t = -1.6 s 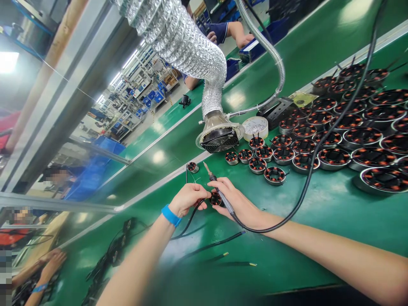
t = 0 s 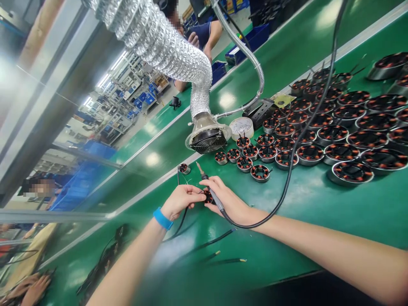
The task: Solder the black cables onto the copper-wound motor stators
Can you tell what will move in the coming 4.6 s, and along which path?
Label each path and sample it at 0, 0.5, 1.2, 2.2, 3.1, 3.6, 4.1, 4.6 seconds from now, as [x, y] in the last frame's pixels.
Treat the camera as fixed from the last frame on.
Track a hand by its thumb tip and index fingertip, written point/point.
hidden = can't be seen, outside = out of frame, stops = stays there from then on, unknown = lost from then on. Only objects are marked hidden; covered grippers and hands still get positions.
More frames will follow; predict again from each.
black cable: [178, 229] [172, 229] [170, 230] [172, 226] [182, 226] [155, 225] [147, 246] [158, 243]
right hand: [209, 203]/[200, 184] [210, 203]/[199, 185] [211, 201]/[200, 184] [211, 191]/[199, 183] [208, 199]/[201, 184] [206, 198]/[195, 189] [207, 198]/[200, 188] [207, 193]/[200, 184]

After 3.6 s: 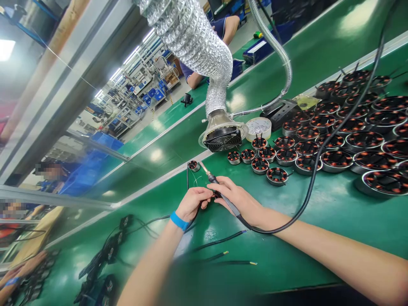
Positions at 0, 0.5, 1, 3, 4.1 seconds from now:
soldering iron: [223, 195] [227, 191] [226, 188] [280, 213] [297, 228]
black cable: [163, 218] [155, 238] [165, 237] hidden [196, 220]
thin silver solder wire: [195, 178] [195, 178] [195, 178] hidden [179, 157]
left hand: [215, 193]/[213, 198] [216, 193]/[214, 199] [216, 193]/[213, 199] [223, 192]/[216, 197] [199, 182]/[199, 177]
right hand: [218, 197]/[207, 187] [218, 196]/[212, 186] [219, 192]/[212, 182] [293, 236]/[281, 227] [281, 226]/[275, 218]

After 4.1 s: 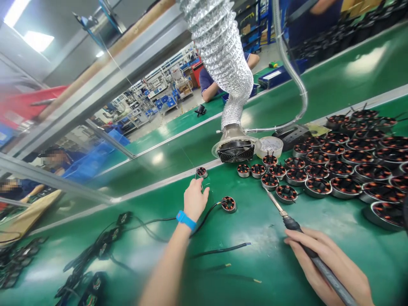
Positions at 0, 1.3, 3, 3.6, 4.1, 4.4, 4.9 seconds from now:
soldering iron: [306, 245] [234, 198] [225, 193] [238, 202] [272, 203] [293, 206] [288, 200]
copper-wound motor stator: [228, 204] [228, 204] hidden [225, 204] [224, 199] [209, 176] [208, 176]
black cable: [199, 226] [198, 227] hidden [164, 234] [166, 241] [159, 234] [175, 228]
black cable: [217, 252] [217, 252] [217, 252] [217, 252] [217, 252] [217, 252] [232, 248]
thin silver solder wire: [190, 162] [190, 178] hidden [184, 164] [202, 156] [192, 153] [180, 185]
left hand: [207, 188]/[207, 184] [226, 202]/[225, 205] [230, 206]/[224, 207] [222, 199]/[220, 206] [230, 206]/[226, 196] [213, 182]/[209, 175] [240, 252]/[241, 250]
right hand: [290, 241]/[285, 232] [230, 201]/[219, 192] [226, 210]/[223, 203] [229, 204]/[223, 199] [257, 202]/[251, 193] [282, 204]/[274, 194] [281, 202]/[273, 190]

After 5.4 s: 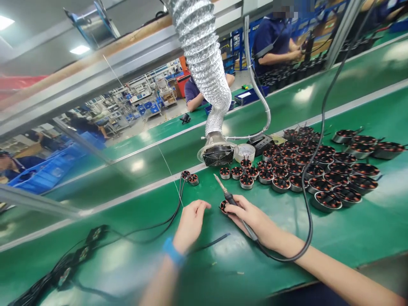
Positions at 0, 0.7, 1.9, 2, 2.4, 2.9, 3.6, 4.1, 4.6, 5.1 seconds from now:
soldering iron: [237, 209] [242, 204] [243, 204] [243, 202] [242, 206] [223, 201] [223, 207] [222, 210] [226, 214] [224, 216]
copper-wound motor stator: [226, 207] [226, 206] [227, 208] [227, 207] [224, 206] [210, 207] stops
black cable: [207, 246] [207, 246] [207, 246] [207, 246] [180, 256] [199, 216] [197, 226] [198, 225] hidden hidden
thin silver solder wire: [172, 176] [183, 170] [184, 168] [184, 170] [180, 193] [172, 178] [174, 174] [174, 174] [175, 180] [169, 185]
left hand: [208, 203]/[212, 212] [225, 203]/[224, 211] [233, 201]/[233, 207] [230, 199]/[229, 204] [228, 237]/[228, 239] [205, 204]/[205, 206] [204, 206]/[202, 210] [202, 205]/[200, 210] [214, 221]/[212, 225] [204, 210]/[204, 216]
right hand: [233, 214]/[223, 211] [230, 212]/[230, 201] [230, 211]/[230, 199] [230, 211]/[230, 199] [228, 211]/[227, 198] [211, 210]/[208, 196] [207, 204]/[211, 204] [207, 208]/[210, 207] [210, 213]/[209, 211] [212, 211]/[206, 208]

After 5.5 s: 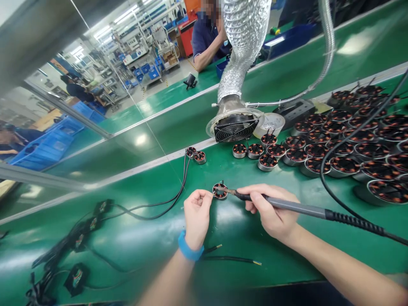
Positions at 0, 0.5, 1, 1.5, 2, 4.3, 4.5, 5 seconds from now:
soldering iron: [274, 202] [269, 210] [274, 204] [271, 206] [258, 195] [246, 199] [285, 198] [272, 204]
thin silver solder wire: [172, 166] [172, 169] [172, 168] [173, 168] [173, 168] hidden hidden [179, 162]
left hand: [211, 193]/[212, 198] [211, 192]/[212, 197] [211, 192]/[212, 197] [211, 192]/[212, 197] [211, 191]/[211, 196] [220, 196]/[211, 198] [218, 193]/[215, 198] [215, 191]/[214, 196]
right hand: [252, 190]/[239, 193] [244, 198]/[232, 202] [253, 193]/[239, 195] [247, 196]/[234, 198] [239, 183]/[230, 175] [233, 193]/[225, 182] [257, 183]/[245, 190] [249, 192]/[240, 200]

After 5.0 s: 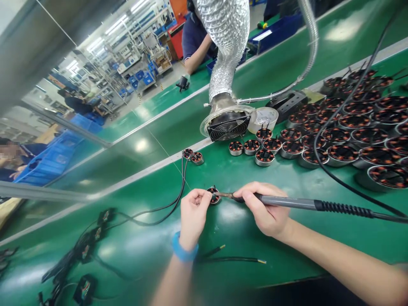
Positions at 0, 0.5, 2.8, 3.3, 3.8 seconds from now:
soldering iron: [268, 200] [272, 197] [201, 177] [211, 185] [224, 196]
right hand: [244, 190]/[237, 198] [246, 187]/[237, 194] [204, 197]/[196, 192] unknown

